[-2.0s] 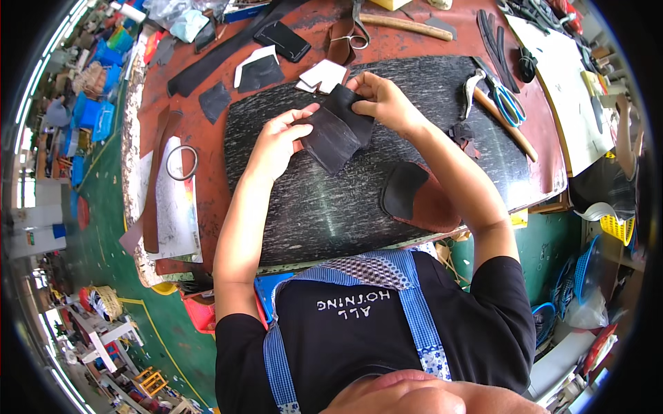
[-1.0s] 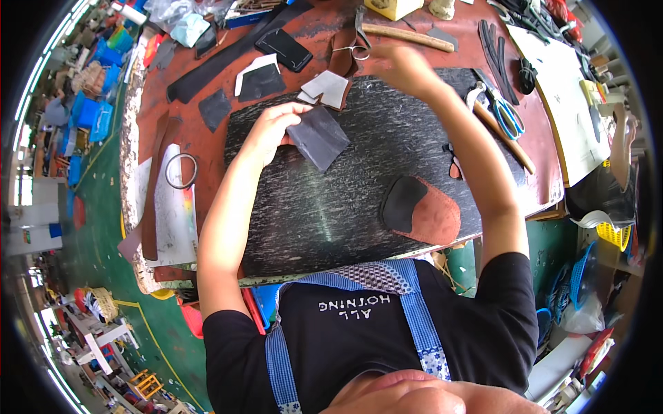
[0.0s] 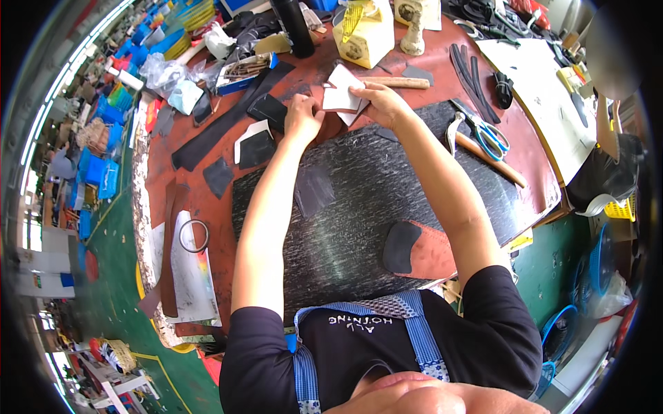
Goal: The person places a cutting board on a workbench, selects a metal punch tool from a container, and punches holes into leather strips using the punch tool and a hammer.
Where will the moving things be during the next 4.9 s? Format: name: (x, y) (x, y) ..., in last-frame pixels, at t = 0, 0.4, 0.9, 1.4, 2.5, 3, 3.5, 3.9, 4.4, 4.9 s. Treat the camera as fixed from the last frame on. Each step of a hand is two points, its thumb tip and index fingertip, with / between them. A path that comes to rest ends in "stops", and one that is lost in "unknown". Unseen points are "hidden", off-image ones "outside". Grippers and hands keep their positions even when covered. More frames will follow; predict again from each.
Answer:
dark grey leather piece: (313, 190) (313, 190) (313, 190) (313, 190) (313, 190) (313, 190) (313, 190) (313, 190) (314, 181) (284, 162)
dark grey leather piece: (386, 134) (386, 134) (386, 134) (386, 134) (386, 134) (386, 134) (386, 134) (386, 134) (405, 124) (346, 117)
stack of white pattern pieces: (343, 94) (317, 121) (325, 182) (358, 213) (533, 167) (536, 173) stops
brown leather piece: (328, 124) (324, 93) (381, 217) (401, 206) hidden (540, 195) stops
bunch of small leather scraps: (452, 192) (452, 192) (452, 192) (452, 192) (456, 200) (461, 196) (382, 148) (316, 117) stops
left hand: (321, 109)/(316, 107) (297, 116)/(300, 110) (299, 177)/(304, 169) (294, 216)/(323, 191) (447, 209)/(462, 187) (453, 195)/(455, 193) (322, 127)/(327, 118) (307, 136)/(304, 119) (304, 173)/(298, 152) (256, 155)/(246, 140)
right hand: (351, 84)/(345, 83) (320, 115)/(320, 104) (326, 172)/(325, 154) (362, 215)/(359, 197) (526, 162)/(542, 146) (498, 175)/(507, 158) (453, 222)/(455, 201) (430, 243)/(427, 215) (412, 122)/(411, 105) (349, 116)/(339, 93)

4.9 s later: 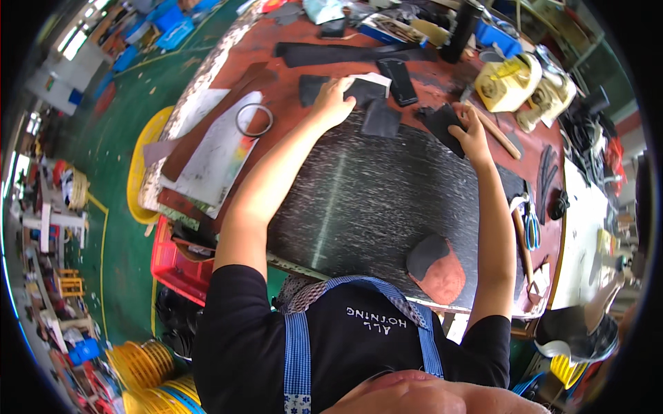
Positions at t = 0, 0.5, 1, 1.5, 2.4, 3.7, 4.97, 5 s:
dark grey leather piece: (445, 126) (416, 117) stops
stack of brown and black leather uppers: (436, 269) (436, 269) hidden hidden (442, 258) (406, 240) (525, 227) (525, 227)
white cutting board: (210, 148) (210, 148) (203, 153) (205, 149) (294, 221) (343, 221) stops
long brown leather strips: (207, 120) (207, 120) (207, 120) (190, 134) (219, 136) (219, 136) (222, 121) (219, 120)
left hand: (351, 97)/(350, 80) (178, 213)/(177, 199) (194, 206)/(204, 207) (203, 176)/(206, 168) (206, 252)/(223, 227) (397, 239)/(398, 227) (218, 141)/(208, 130) (216, 144)/(208, 134)
right hand: (449, 128)/(453, 105) (313, 134)/(310, 118) (283, 124)/(284, 113) (211, 116)/(216, 114) (441, 259)/(461, 229) (422, 248)/(426, 224) (485, 204)/(498, 185) (472, 198)/(485, 178)

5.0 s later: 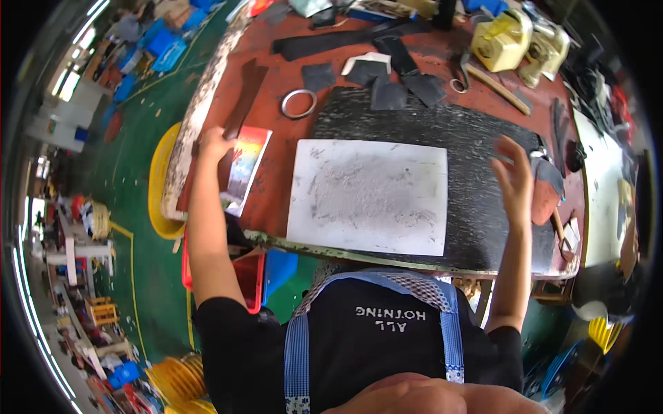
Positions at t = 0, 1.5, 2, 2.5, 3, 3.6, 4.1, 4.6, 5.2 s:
blue and white box of tools: (381, 10) outside (469, 120) (475, 145) (484, 152) stops
clear pen with grey grip: hidden hidden (480, 150) (480, 150) (480, 150) (487, 161) (478, 164) (485, 164) (489, 143)
left hand: (235, 145)/(225, 137) (232, 154)/(221, 135) (231, 140)/(216, 121) (358, 123)/(363, 101) (459, 153)/(463, 144) (463, 145)/(467, 138) (465, 138)/(469, 128) (475, 149)/(474, 145) (471, 130)/(473, 127)
right hand: (493, 160)/(502, 138) (388, 1)/outside (485, 144)/(482, 136) (496, 189)/(507, 171) (498, 194)/(509, 176) (509, 191)/(519, 177) (508, 189)/(517, 177) (519, 186)/(526, 174) (523, 185)/(529, 174)

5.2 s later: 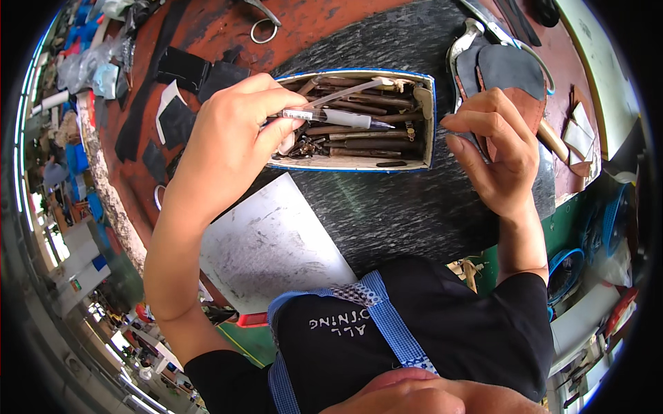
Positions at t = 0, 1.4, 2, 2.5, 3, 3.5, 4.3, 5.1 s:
clear pen with grey grip: (334, 117) (356, 160) stops
left hand: (290, 122)/(295, 104) (276, 124)/(281, 99) (294, 129)/(296, 110) (314, 110)/(329, 91) (322, 149)/(339, 123) (346, 162)/(343, 122) (316, 117)/(311, 94) (319, 109)/(329, 84)
right hand: (449, 139)/(453, 121) (401, 152)/(388, 120) (398, 168)/(385, 137) (403, 143)/(387, 131) (429, 117)/(421, 103) (419, 103)/(412, 88) (438, 90)/(441, 77) (437, 103)/(442, 96)

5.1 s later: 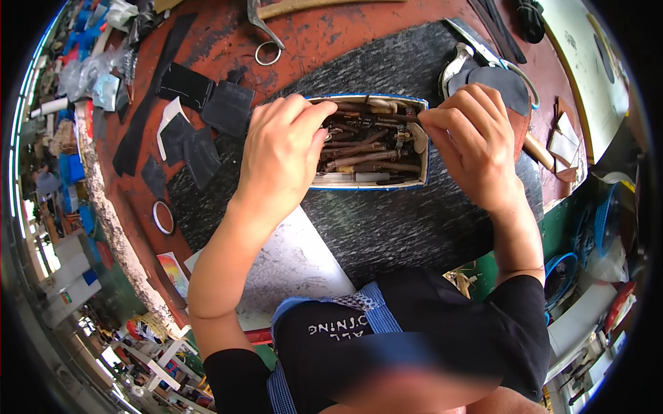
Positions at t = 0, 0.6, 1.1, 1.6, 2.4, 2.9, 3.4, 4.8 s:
left hand: (321, 131)/(332, 108) (305, 164)/(327, 141) (313, 137)/(320, 122) (330, 150)/(330, 133) (333, 152)/(335, 134) (339, 150)/(335, 134) (334, 149)/(334, 132) (344, 159)/(335, 116)
right hand: (430, 124)/(435, 118) (433, 115)/(433, 107) (408, 131)/(403, 121) (406, 131)/(399, 123) (378, 118)/(382, 118) (369, 117)/(366, 108) (383, 124)/(381, 113) (451, 54)/(447, 46)

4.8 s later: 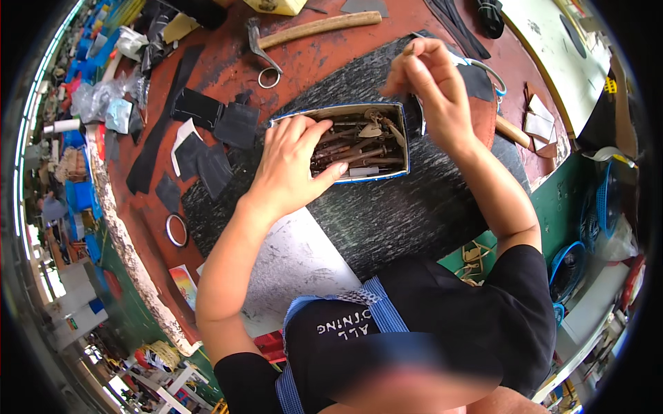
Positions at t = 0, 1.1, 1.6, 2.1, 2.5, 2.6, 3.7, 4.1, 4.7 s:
slim metal punch: hidden (411, 99) (410, 99) (396, 125) (396, 127) (397, 128) (361, 141) (368, 146) (310, 254)
left hand: (337, 160)/(327, 125) (296, 157)/(293, 138) (320, 152)/(320, 120) (389, 125)/(391, 106) (390, 136)/(394, 117) (392, 140)/(397, 120) (326, 160)/(326, 166) (334, 163)/(341, 178) (304, 263)/(300, 256)
right hand: (408, 59)/(405, 53) (431, 79)/(394, 77) (424, 79)/(390, 76) (395, 132)/(380, 125) (390, 138)/(389, 125) (390, 138)/(390, 127) (399, 117)/(382, 128) (401, 114)/(388, 125) (311, 237)/(301, 251)

